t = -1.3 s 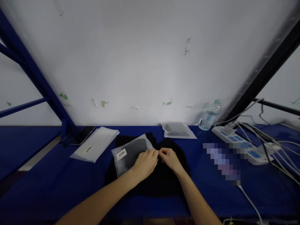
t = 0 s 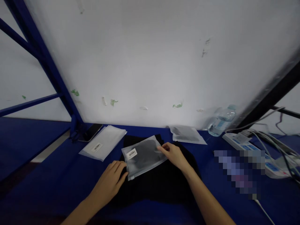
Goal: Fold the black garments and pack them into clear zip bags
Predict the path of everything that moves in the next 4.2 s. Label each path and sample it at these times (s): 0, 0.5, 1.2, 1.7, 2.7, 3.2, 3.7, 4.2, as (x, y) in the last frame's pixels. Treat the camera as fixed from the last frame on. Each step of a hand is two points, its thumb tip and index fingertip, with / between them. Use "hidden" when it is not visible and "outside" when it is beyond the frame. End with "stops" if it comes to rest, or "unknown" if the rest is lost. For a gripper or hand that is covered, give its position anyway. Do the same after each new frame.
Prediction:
clear zip bag with black garment: (144, 157) (156, 147) (187, 132) stops
black garment: (150, 187) (150, 187) (150, 187) (152, 165) (164, 175) (158, 176) (156, 174) (158, 173)
left hand: (125, 172)/(129, 168) (123, 171)/(133, 157) (122, 171)/(133, 157) (126, 137)/(127, 133) (130, 189)/(139, 171) (116, 202)/(127, 188) (115, 186)/(120, 180) (127, 146)/(126, 142)
right hand: (159, 146)/(162, 149) (169, 137)/(171, 141) (179, 130)/(178, 126) (161, 134)/(160, 129) (179, 144)/(178, 144) (190, 165)/(184, 162) (191, 182)/(185, 182) (185, 149)/(185, 150)

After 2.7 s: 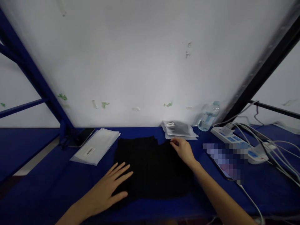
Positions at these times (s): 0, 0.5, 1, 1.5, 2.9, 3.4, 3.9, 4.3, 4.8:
black garment: (157, 172) (152, 174) (150, 173) (151, 171) (151, 171) (132, 169) (135, 167) (134, 164) (133, 167)
left hand: (125, 191)/(134, 172) (111, 206)/(122, 190) (109, 190)/(115, 183) (121, 148)/(120, 144) (123, 150)/(122, 148) (122, 151)/(122, 149) (123, 152)/(124, 151) (125, 153)/(126, 154) (125, 153)/(128, 154)
right hand: (172, 141)/(171, 142) (181, 160)/(177, 158) (183, 177)/(178, 177) (177, 146)/(178, 146) (182, 149)/(186, 153) (141, 157)/(144, 158) (158, 149)/(160, 150) (155, 145)/(157, 144) (119, 193)/(124, 170)

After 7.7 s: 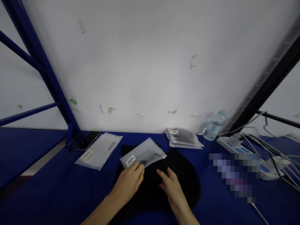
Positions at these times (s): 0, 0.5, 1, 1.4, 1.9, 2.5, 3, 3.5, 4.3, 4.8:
black garment: (154, 172) (152, 169) (150, 168) (148, 164) (144, 160) (142, 162) (143, 161) (145, 162) (147, 160) (183, 132)
clear zip bag with barcode label: (143, 156) (142, 154) (141, 155) (141, 159) (143, 159) (142, 162) (143, 161) (145, 162) (144, 159) (182, 132)
left hand: (142, 169)/(143, 173) (141, 168)/(143, 172) (136, 165)/(142, 162) (140, 174)/(150, 165) (143, 176)/(150, 164) (151, 182)/(153, 178) (162, 167)/(165, 165) (128, 185)/(129, 180) (144, 173)/(150, 159) (140, 173)/(142, 156)
right hand: (155, 169)/(155, 165) (154, 167)/(156, 171) (154, 170)/(155, 173) (154, 168)/(153, 169) (148, 165)/(145, 164) (162, 157)/(164, 164) (165, 158)/(167, 166) (165, 155)/(168, 166) (151, 154)/(155, 158) (189, 127)/(192, 126)

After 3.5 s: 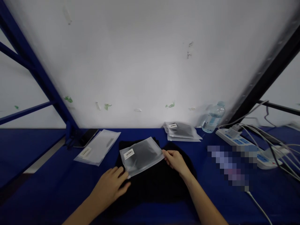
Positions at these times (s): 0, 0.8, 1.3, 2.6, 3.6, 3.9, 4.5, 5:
black garment: (142, 157) (144, 155) (180, 126) hidden hidden hidden hidden hidden
clear zip bag with barcode label: (142, 157) (141, 154) (179, 126) (186, 131) (196, 130) (195, 127) stops
black garment: hidden hidden (145, 165) (143, 172) (151, 171) (151, 171) (151, 173) (153, 174)
left hand: (126, 179)/(127, 174) (141, 167)/(147, 154) (138, 167)/(140, 152) (119, 147)/(120, 149) (123, 166)/(123, 165) (122, 166)/(123, 166) (122, 167)/(122, 167) (123, 190)/(129, 178)
right hand: (162, 149)/(165, 159) (148, 149)/(153, 152) (187, 121)/(190, 120) (158, 142)/(155, 141) (193, 136)/(192, 130) (190, 125)/(189, 125) (171, 142)/(170, 142) (182, 162)/(178, 160)

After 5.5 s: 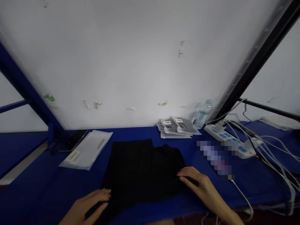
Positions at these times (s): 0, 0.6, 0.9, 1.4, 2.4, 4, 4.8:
black garment: (145, 175) (144, 174) (144, 175) (146, 176) (136, 178) (132, 178) (131, 181)
clear zip bag with barcode label: (87, 149) (87, 149) (87, 149) (87, 149) (87, 149) (87, 149) (112, 152)
left hand: (105, 199)/(110, 195) (116, 153)/(115, 152) (116, 154)/(114, 152) (117, 157)/(121, 159) (116, 158)/(119, 161) (123, 169)/(126, 159) (116, 161)/(117, 162)
right hand: (181, 177)/(177, 175) (174, 147)/(174, 149) (176, 151)/(178, 153) (179, 146)/(179, 148) (152, 153)/(152, 151) (136, 168)/(138, 161) (138, 170)/(137, 172)

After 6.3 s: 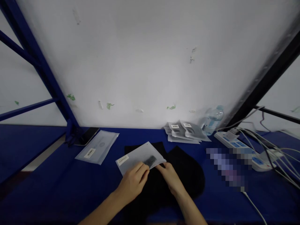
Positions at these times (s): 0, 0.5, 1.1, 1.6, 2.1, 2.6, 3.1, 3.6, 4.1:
black garment: (147, 164) (146, 162) (146, 163) (142, 168) (142, 169) (154, 134) hidden hidden hidden
clear zip bag with barcode label: (141, 158) (143, 157) (144, 162) (140, 167) (140, 168) (152, 133) stops
black garment: hidden hidden hidden hidden hidden (150, 177) (147, 180) (150, 188) (157, 187)
left hand: (147, 170)/(151, 174) (147, 168)/(151, 171) (135, 178)/(131, 188) (125, 182)/(118, 193) (125, 182)/(118, 192) (135, 177)/(140, 167) (124, 151)/(126, 147) (122, 170)/(124, 170) (129, 203)/(137, 187)
right hand: (154, 161)/(151, 162) (146, 164)/(146, 168) (141, 187)/(137, 185) (160, 173)/(155, 171) (170, 160)/(166, 160) (163, 133)/(164, 133) (159, 145)/(160, 144) (172, 161)/(164, 158) (178, 150)/(178, 151)

